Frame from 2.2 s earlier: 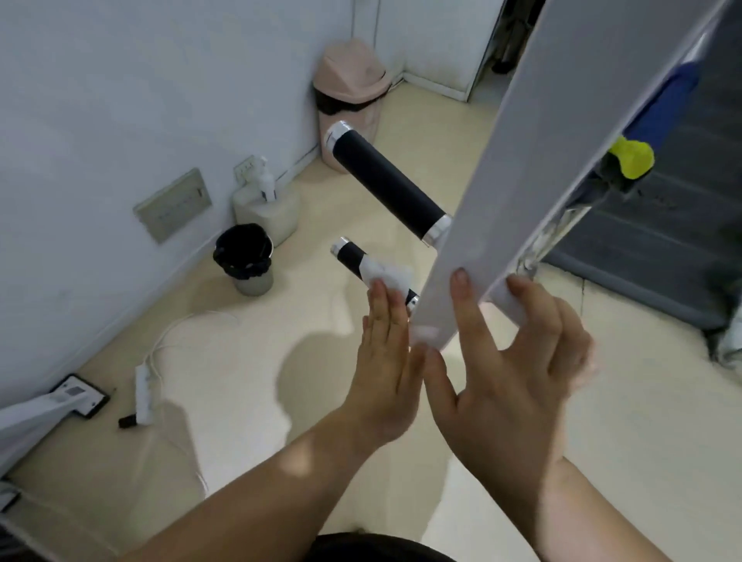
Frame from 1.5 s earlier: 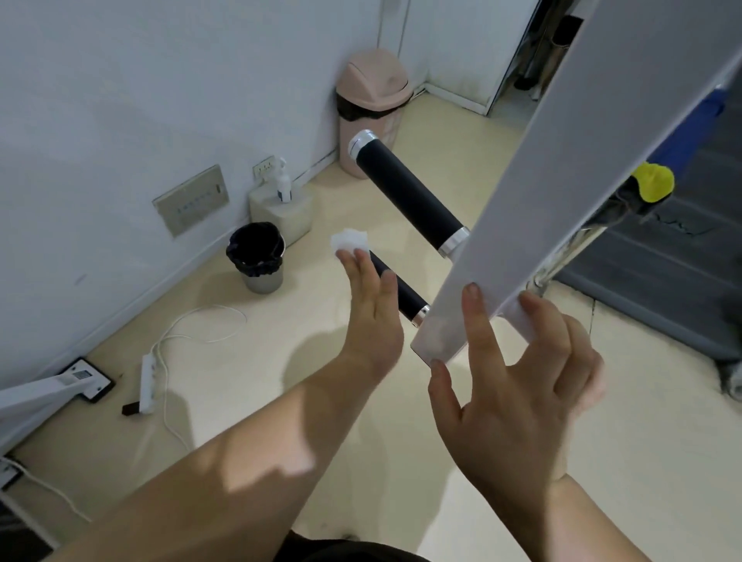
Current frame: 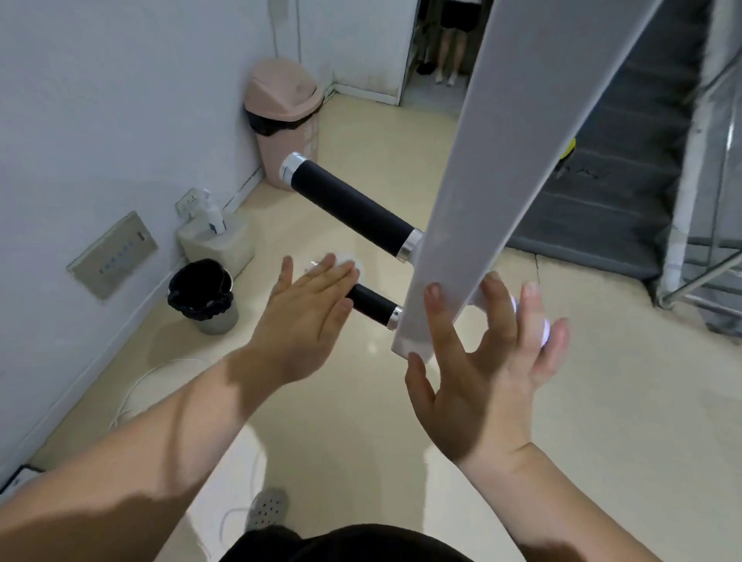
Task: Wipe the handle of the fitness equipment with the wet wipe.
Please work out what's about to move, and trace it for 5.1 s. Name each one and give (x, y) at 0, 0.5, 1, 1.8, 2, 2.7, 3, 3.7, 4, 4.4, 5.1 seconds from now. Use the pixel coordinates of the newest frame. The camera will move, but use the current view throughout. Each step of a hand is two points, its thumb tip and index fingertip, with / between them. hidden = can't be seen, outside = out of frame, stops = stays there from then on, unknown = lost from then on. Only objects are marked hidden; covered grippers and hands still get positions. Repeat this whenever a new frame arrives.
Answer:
white wet wipe: (344, 265) (353, 278) (361, 286) (372, 301) (347, 279) (337, 318) (326, 310) (296, 169) (320, 200) (251, 148) (292, 171)
left hand: (345, 297)/(354, 268) (304, 314)/(355, 280) (286, 302)/(342, 276) (324, 291)/(388, 298) (289, 270)/(349, 285) (274, 302)/(346, 323) (282, 298)/(329, 314) (245, 167)/(318, 190) (295, 181)/(331, 240) (187, 106)/(299, 194) (182, 172)/(329, 229)
right hand: (430, 342)/(441, 281) (405, 346)/(447, 289) (385, 339)/(439, 295) (408, 332)/(440, 286) (395, 334)/(452, 292) (348, 344)/(379, 320) (346, 355)/(383, 327) (332, 310)/(404, 308) (318, 314)/(403, 319) (321, 330)/(392, 322) (325, 324)/(382, 305)

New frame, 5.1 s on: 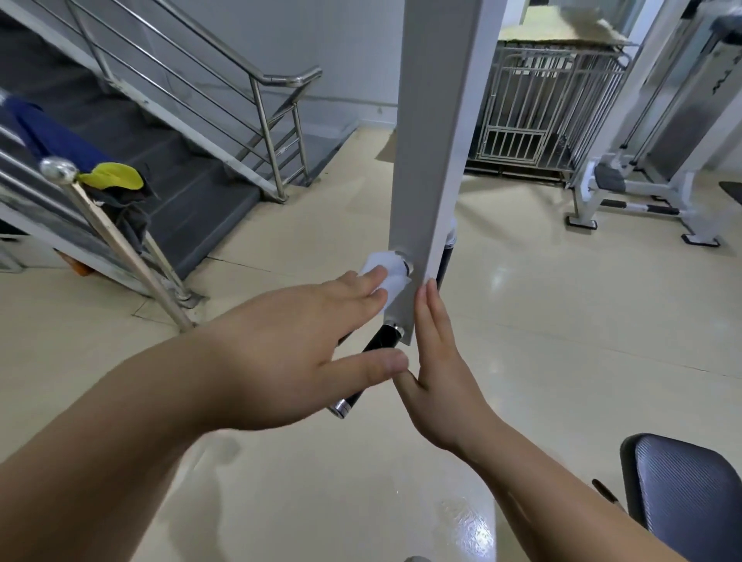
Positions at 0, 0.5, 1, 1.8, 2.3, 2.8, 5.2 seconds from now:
white wet wipe: (386, 275) (424, 264) (393, 276) (342, 279) (359, 283) (382, 285) hidden
left hand: (409, 353)/(408, 278) (404, 304)/(423, 276) (339, 322)/(358, 312) (340, 353)/(321, 299) (332, 348)/(320, 275) (332, 344)/(342, 314) unknown
right hand: (395, 361)/(423, 285) (386, 349)/(407, 259) (375, 352)/(385, 285) (323, 321)/(346, 272) (337, 318)/(372, 275) (339, 302)/(393, 244) unknown

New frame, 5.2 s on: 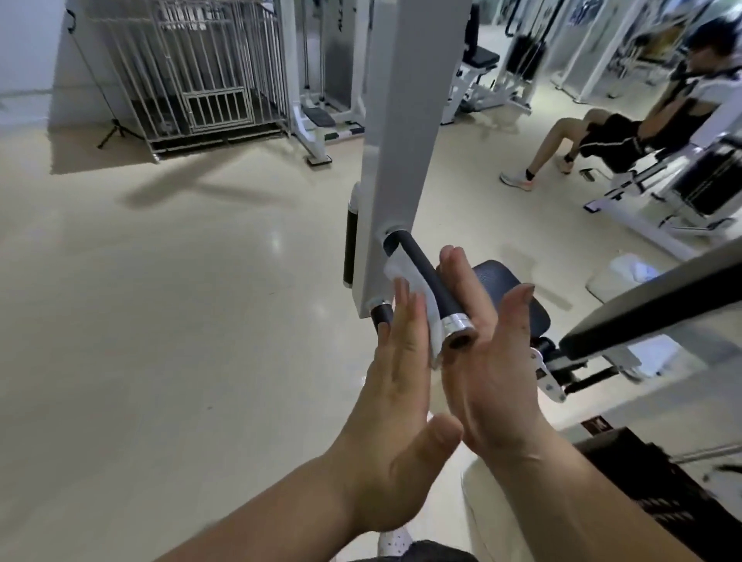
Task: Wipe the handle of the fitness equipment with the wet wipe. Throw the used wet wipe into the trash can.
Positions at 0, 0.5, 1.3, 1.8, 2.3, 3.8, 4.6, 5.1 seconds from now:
white wet wipe: hidden hidden (442, 300) (459, 337) (423, 329) (395, 374) (437, 523) outside

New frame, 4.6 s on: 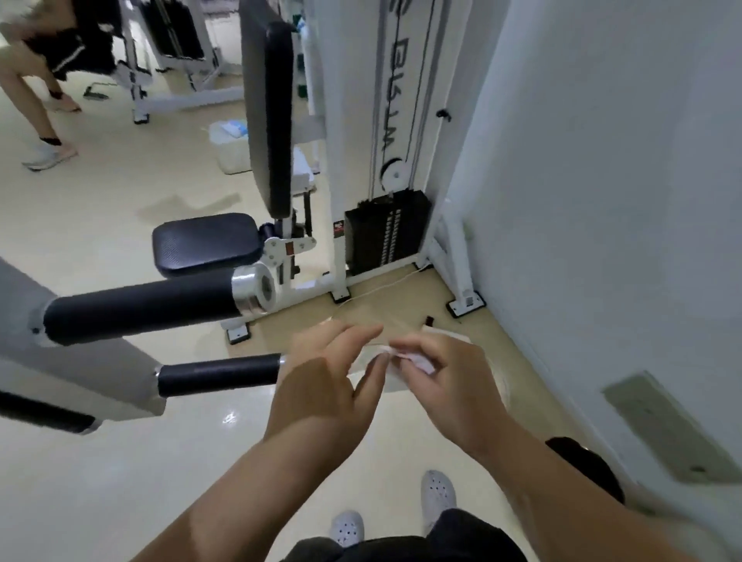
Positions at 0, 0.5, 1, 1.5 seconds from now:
white wet wipe: (397, 360) (589, 434) outside outside
left hand: (383, 357)/(382, 326) (568, 403)/(592, 407) outside outside
right hand: (393, 357)/(386, 337) (576, 412)/(590, 412) outside outside

